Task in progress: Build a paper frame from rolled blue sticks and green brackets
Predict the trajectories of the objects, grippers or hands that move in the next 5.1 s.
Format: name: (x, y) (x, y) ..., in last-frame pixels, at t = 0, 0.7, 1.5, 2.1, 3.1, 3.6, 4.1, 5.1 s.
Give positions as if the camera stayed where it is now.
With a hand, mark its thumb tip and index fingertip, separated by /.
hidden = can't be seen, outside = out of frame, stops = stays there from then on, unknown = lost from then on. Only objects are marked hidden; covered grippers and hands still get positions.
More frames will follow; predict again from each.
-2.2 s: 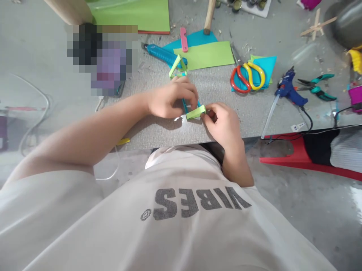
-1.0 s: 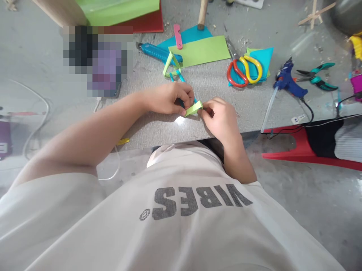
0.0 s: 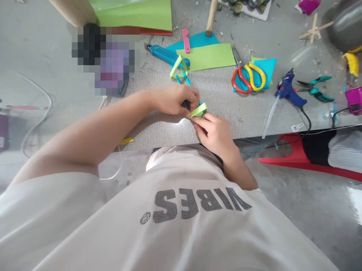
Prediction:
paper frame of blue sticks and green brackets: (188, 90) (183, 99) (182, 105) (184, 105) (190, 103) (191, 103) stops
left hand: (190, 116)/(186, 115) (154, 87)/(153, 80) (157, 100)/(157, 101) (156, 101)/(151, 101) (164, 109)/(157, 110) (168, 109)/(161, 110) (168, 107)/(162, 109) (167, 103)/(164, 104)
right hand: (195, 124)/(185, 122) (192, 125)/(191, 125) (198, 124)/(200, 129) (198, 125)/(201, 129) (206, 115)/(212, 118) (205, 114)/(211, 117) (204, 114)/(210, 116) (208, 112)/(208, 112)

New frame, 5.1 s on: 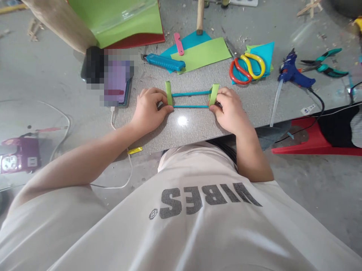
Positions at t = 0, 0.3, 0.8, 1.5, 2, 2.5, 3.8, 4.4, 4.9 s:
paper frame of blue sticks and green brackets: (191, 99) (191, 99) (192, 99) (192, 100) (192, 100) (193, 100) (172, 107) (168, 109) (168, 109)
left hand: (169, 106)/(166, 107) (170, 107)/(165, 108) (169, 107)/(166, 108) (167, 107)/(164, 108) (169, 110)/(167, 112) (171, 120)/(170, 120) (179, 114)/(182, 118) (181, 124)/(178, 124) (176, 123)/(183, 125)
right hand: (209, 108)/(210, 108) (209, 108)/(211, 108) (209, 108)/(211, 107) (211, 105)/(208, 107) (212, 106)/(211, 106) (212, 97)/(214, 94) (189, 127)/(181, 125) (192, 123)/(185, 125) (191, 121)/(189, 124)

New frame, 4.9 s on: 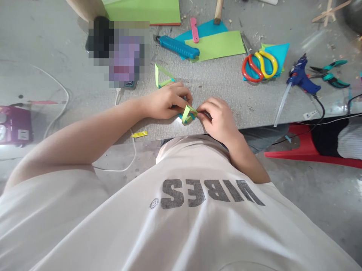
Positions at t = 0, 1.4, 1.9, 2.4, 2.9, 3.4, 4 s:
blue hot glue gun: (300, 77) (301, 77) (312, 74) (213, 133) (211, 130) (212, 129) (214, 128)
left hand: (183, 113)/(189, 116) (185, 113)/(186, 111) (187, 113)/(183, 112) (187, 112)/(183, 113) (184, 109)/(177, 114) (185, 108)/(182, 114) (185, 110)/(179, 114)
right hand: (198, 113)/(195, 116) (291, 97)/(304, 74) (286, 82)/(294, 94) (217, 142)/(212, 138) (214, 138)/(211, 133) (208, 140)/(216, 134) (209, 145)/(219, 134)

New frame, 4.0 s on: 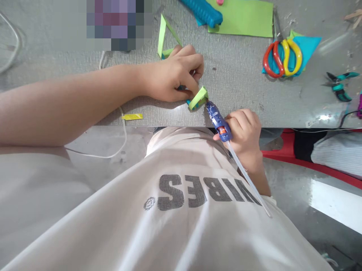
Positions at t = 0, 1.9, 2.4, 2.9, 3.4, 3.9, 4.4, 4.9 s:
blue hot glue gun: (218, 122) (305, 86) stops
left hand: (191, 96)/(181, 100) (186, 105)/(189, 102) (190, 100)/(185, 101) (191, 98)/(195, 98) (195, 88)/(199, 93) (201, 85)/(202, 87) (195, 88)/(197, 90) (194, 89)/(193, 91)
right hand: (212, 140)/(222, 129) (307, 93)/(311, 87) (198, 97)/(189, 91) (198, 98)/(195, 95) (207, 95)/(198, 96) (205, 95)/(198, 94) (207, 95)/(203, 95) (205, 101)/(207, 105)

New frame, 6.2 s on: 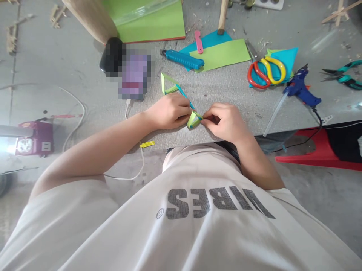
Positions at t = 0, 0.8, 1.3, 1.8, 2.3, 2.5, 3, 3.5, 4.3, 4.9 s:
left hand: (190, 115)/(187, 119) (193, 116)/(188, 120) (194, 116)/(187, 120) (195, 116)/(188, 120) (195, 116)/(188, 120) (194, 115)/(188, 120) (194, 117)/(190, 120) (195, 119)/(196, 120) (185, 108)/(197, 113) (161, 76)/(163, 73)
right hand: (201, 121)/(202, 123) (204, 121)/(206, 123) (207, 121)/(202, 122) (206, 121)/(203, 122) (207, 121)/(203, 122) (207, 121)/(204, 122) (204, 121)/(206, 122) (203, 118)/(205, 119) (205, 117)/(205, 120) (206, 110)/(204, 114)

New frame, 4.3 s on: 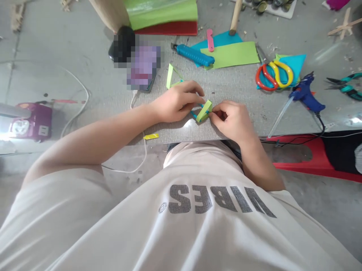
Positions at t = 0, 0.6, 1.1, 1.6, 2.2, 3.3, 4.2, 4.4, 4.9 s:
paper frame of blue sticks and green brackets: (189, 96) (186, 101) (176, 89) (179, 90) (201, 93) (193, 92) (185, 111) (187, 114) (189, 115)
left hand: (193, 103)/(203, 110) (169, 70)/(172, 68) (154, 50)/(159, 50) (161, 52)/(154, 51) (185, 98)/(184, 79) (202, 77)/(185, 88) (206, 96)/(189, 101) (205, 100)/(192, 101) (202, 102)/(193, 103)
right hand: (210, 115)/(210, 118) (212, 109)/(209, 113) (204, 119)/(200, 114) (197, 123)/(202, 123) (226, 107)/(219, 105) (230, 106)/(222, 110) (199, 84)/(206, 87) (198, 89)/(207, 93) (195, 93)/(207, 101)

